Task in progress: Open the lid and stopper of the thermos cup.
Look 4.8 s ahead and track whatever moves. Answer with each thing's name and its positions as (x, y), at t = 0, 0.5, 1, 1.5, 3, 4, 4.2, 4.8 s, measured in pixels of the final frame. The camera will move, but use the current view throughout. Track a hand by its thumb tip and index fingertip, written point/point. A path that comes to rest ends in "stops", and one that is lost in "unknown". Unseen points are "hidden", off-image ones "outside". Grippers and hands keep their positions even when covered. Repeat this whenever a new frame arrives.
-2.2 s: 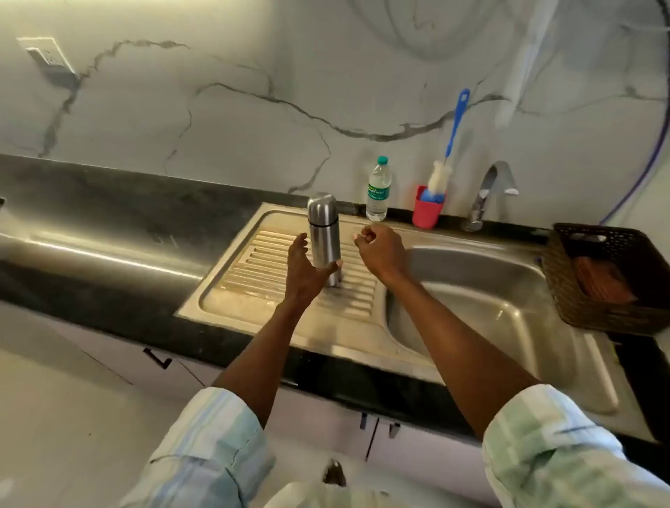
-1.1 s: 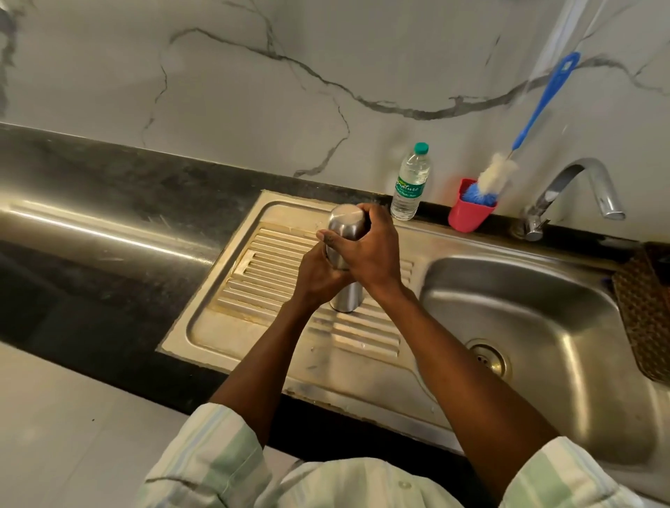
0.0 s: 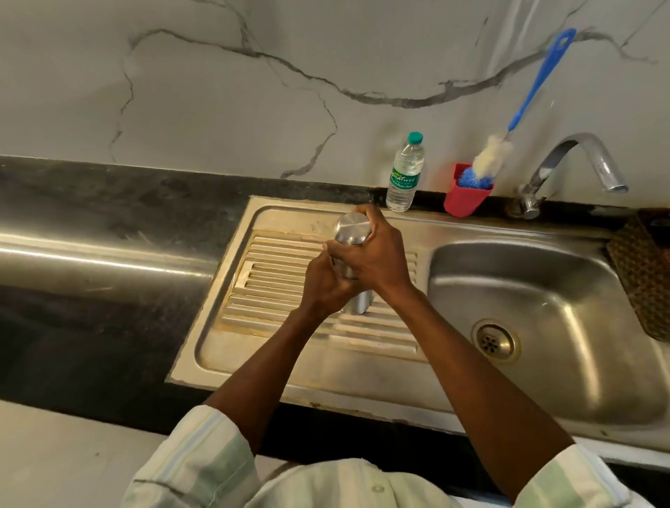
right hand: (326, 241)/(352, 211) (330, 258)/(339, 223) (338, 265)/(368, 221) (339, 261)/(364, 217) (358, 255)/(368, 225) (352, 262)/(369, 220) (349, 262)/(362, 222) (335, 263)/(360, 220)

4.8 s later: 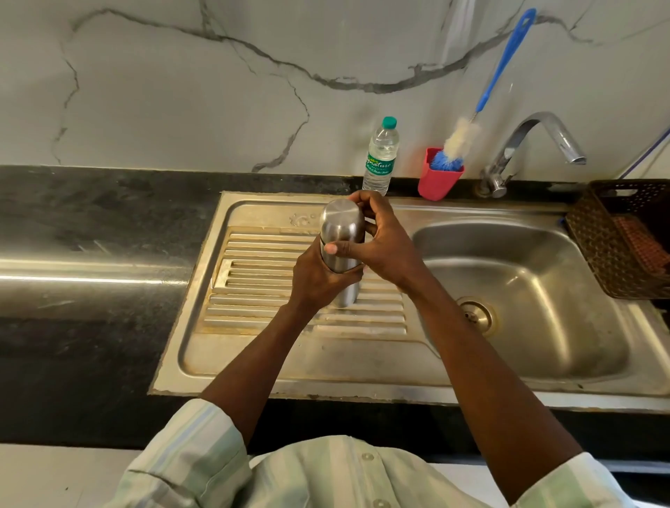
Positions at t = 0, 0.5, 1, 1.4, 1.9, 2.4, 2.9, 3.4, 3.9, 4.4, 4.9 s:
steel thermos cup lid: (342, 222) (370, 196) (385, 299) (358, 330) stops
left hand: (362, 267)/(341, 241) (368, 268)/(342, 237) (344, 283)/(333, 245) (351, 284)/(333, 244) (352, 284)/(335, 245) (359, 275)/(335, 233) stops
right hand: (327, 248)/(347, 204) (369, 206)/(382, 182) (377, 295)/(381, 281) (348, 347)/(365, 317) (347, 339)/(363, 306) (348, 224)/(363, 202) (306, 231)/(338, 211) (320, 245)/(328, 214) (334, 256)/(321, 225) (322, 243)/(343, 211) (312, 244)/(336, 215)

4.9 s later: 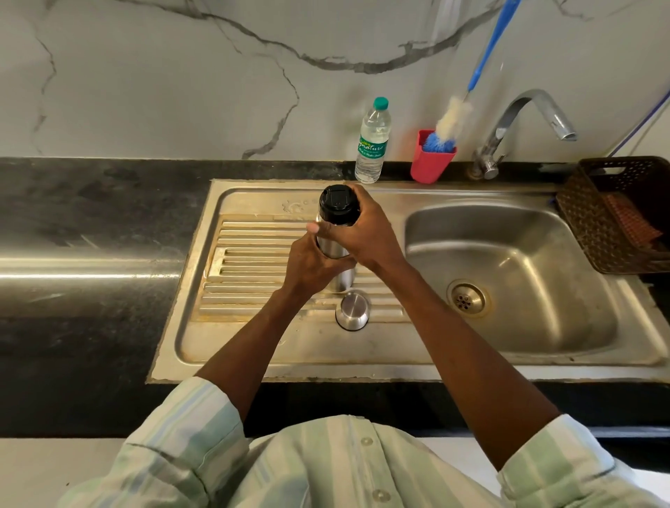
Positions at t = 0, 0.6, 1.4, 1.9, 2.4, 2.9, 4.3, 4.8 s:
right hand: (307, 226)/(331, 196) (320, 231)/(319, 200) (335, 231)/(337, 197) (325, 230)/(340, 198) (331, 235)/(338, 195) (341, 231)/(334, 190) (335, 223)/(349, 181) (352, 216)/(348, 181)

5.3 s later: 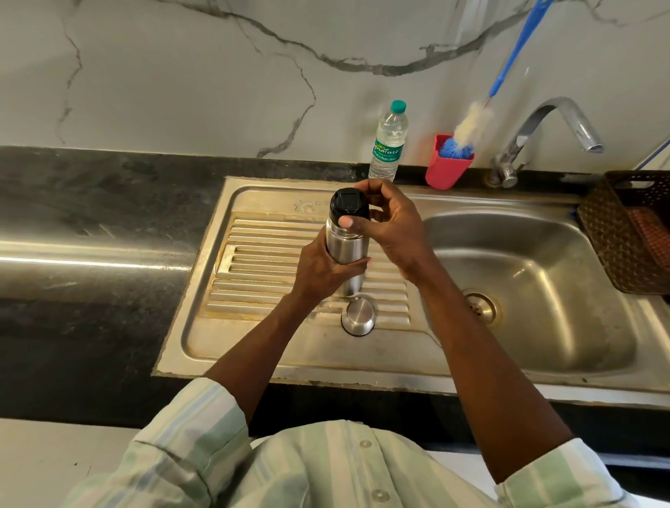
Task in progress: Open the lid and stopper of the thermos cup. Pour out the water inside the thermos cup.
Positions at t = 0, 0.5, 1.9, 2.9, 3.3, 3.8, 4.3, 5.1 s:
stainless steel thermos body: (348, 258) (347, 258) (347, 258) (347, 249) (348, 247) (348, 246) (348, 247) (461, 232)
black thermos stopper: (350, 206) (350, 207) (349, 205) (353, 328) (330, 338) (322, 343) stops
left hand: (369, 260)/(346, 231) (369, 261)/(346, 231) (367, 262)/(345, 233) (357, 274)/(342, 237) (355, 274)/(344, 237) (356, 275)/(344, 237) (374, 268)/(344, 225) (493, 239)/(459, 211)
right hand: (341, 223)/(356, 193) (344, 227)/(355, 192) (334, 226)/(353, 191) (343, 350)/(352, 314) (329, 355)/(324, 319) (323, 347)/(329, 306) (386, 261)/(387, 255) (511, 256)/(512, 250)

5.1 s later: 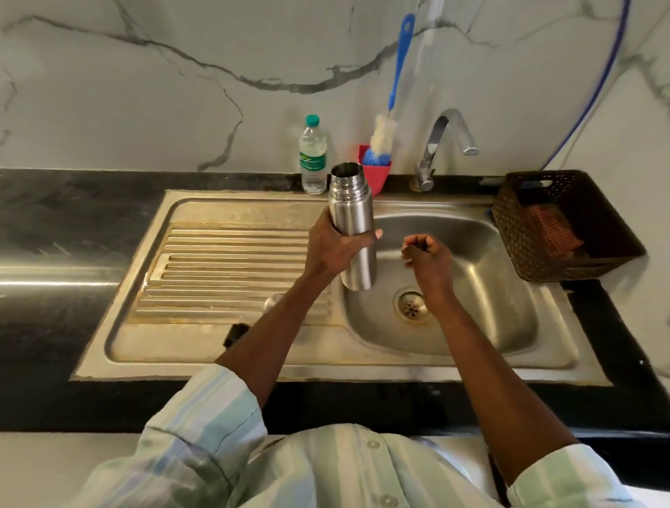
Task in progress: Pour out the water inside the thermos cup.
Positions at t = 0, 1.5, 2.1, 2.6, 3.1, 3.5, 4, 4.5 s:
stainless steel thermos body: (354, 228) (404, 277) (406, 291) (416, 289) (410, 274) (382, 252) (318, 213) (296, 216)
left hand: (379, 233)/(353, 210) (400, 258)/(420, 272) (420, 261)/(413, 287) (435, 268)/(419, 278) (428, 272)/(409, 255) (404, 258)/(379, 227) (335, 221)/(310, 192) (311, 224)/(287, 196)
right hand: (405, 249)/(404, 243) (453, 281)/(452, 281) (453, 288)/(451, 288) (455, 282)/(449, 279) (452, 264)/(442, 261) (424, 245)/(419, 244) (372, 195)/(368, 193) (342, 207)/(336, 205)

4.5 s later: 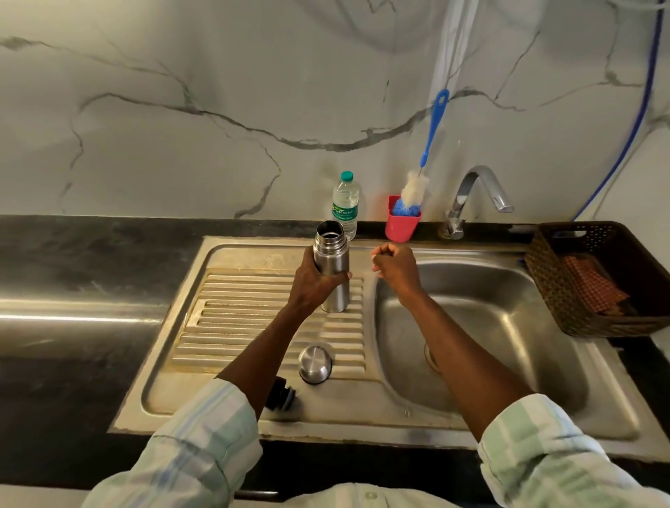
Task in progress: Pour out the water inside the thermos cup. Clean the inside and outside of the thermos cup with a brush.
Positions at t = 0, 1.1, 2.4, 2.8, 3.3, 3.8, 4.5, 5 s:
stainless steel thermos body: (333, 268) (332, 268) (332, 268) (332, 268) (332, 268) (333, 267) (317, 253) (307, 258)
blue and white bottle brush: (423, 162) (423, 162) (474, 128) (484, 181) (483, 190) (486, 187) (495, 177) (473, 171)
left hand: (349, 277)/(325, 248) (428, 232)/(385, 223) (425, 228)/(387, 213) (387, 275)/(389, 265) (347, 273)/(304, 257) (353, 273)/(318, 253) (337, 260)/(310, 230) (328, 273)/(310, 235)
right hand: (378, 260)/(374, 258) (430, 204)/(438, 197) (451, 149)/(462, 140) (450, 198)/(459, 189) (438, 194)/(448, 191) (438, 189)/(443, 189) (444, 185)/(449, 179) (426, 188)/(433, 181)

